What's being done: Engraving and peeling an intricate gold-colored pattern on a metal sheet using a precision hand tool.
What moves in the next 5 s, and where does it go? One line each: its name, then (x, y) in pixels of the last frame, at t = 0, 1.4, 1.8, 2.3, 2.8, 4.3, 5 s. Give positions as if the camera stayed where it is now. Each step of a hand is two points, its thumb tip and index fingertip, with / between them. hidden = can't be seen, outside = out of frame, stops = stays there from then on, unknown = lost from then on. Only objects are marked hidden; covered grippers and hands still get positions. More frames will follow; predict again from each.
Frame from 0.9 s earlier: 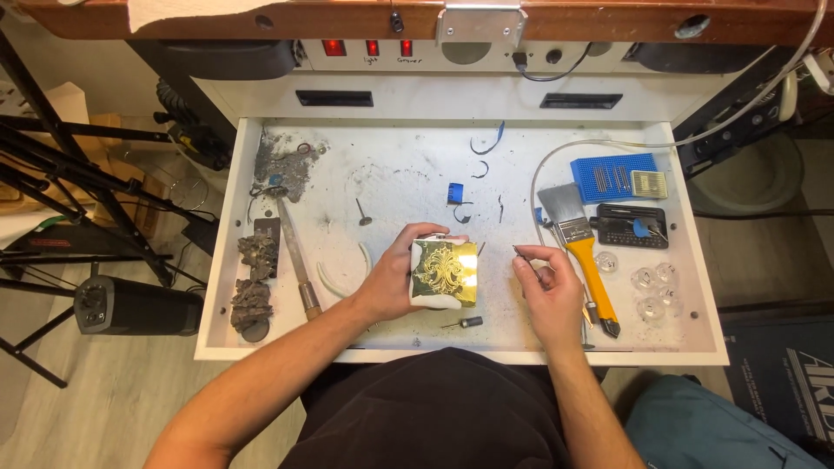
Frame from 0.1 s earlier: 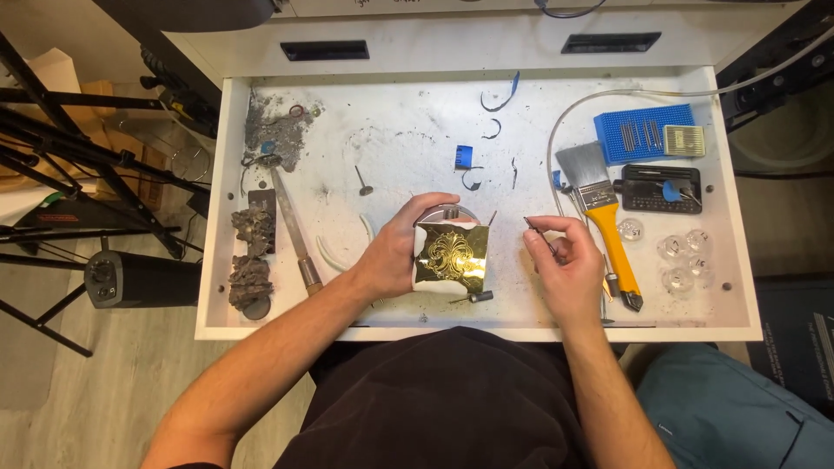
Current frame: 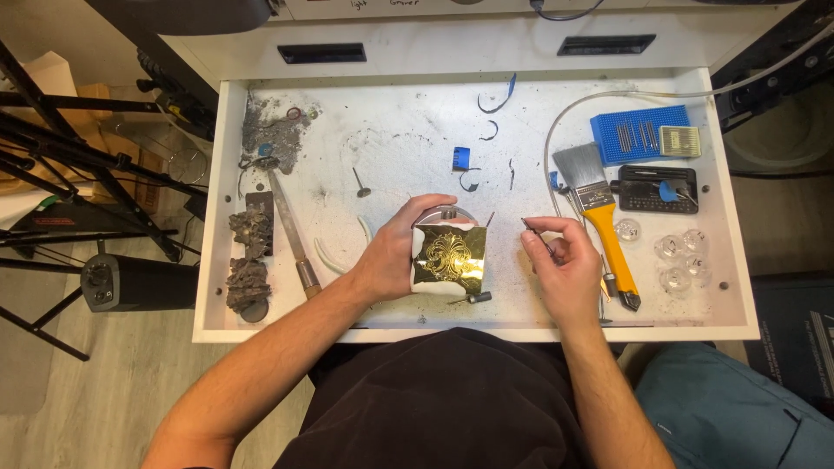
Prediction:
left hand: (465, 291)/(465, 224) (473, 288)/(461, 231) (469, 281)/(459, 229) (464, 288)/(457, 228) (477, 294)/(470, 232) (447, 284)/(459, 231) (435, 259)/(457, 235)

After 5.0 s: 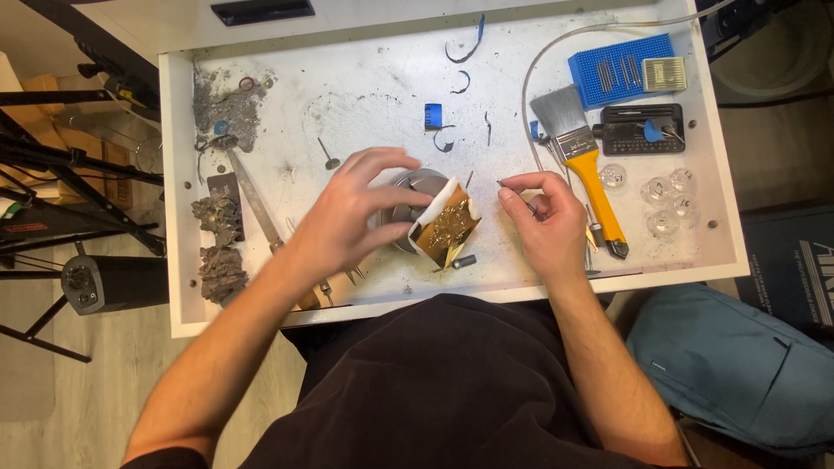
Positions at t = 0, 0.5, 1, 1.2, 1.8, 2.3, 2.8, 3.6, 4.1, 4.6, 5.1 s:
left hand: (410, 229)/(429, 201) (399, 249)/(425, 200) (409, 257)/(432, 197) (428, 277)/(436, 193) (426, 277)/(449, 193) (415, 237)/(438, 169) (439, 203)/(454, 165) (426, 212)/(444, 167) (415, 241)/(435, 167) (417, 223)/(429, 202) (436, 302)/(450, 186)

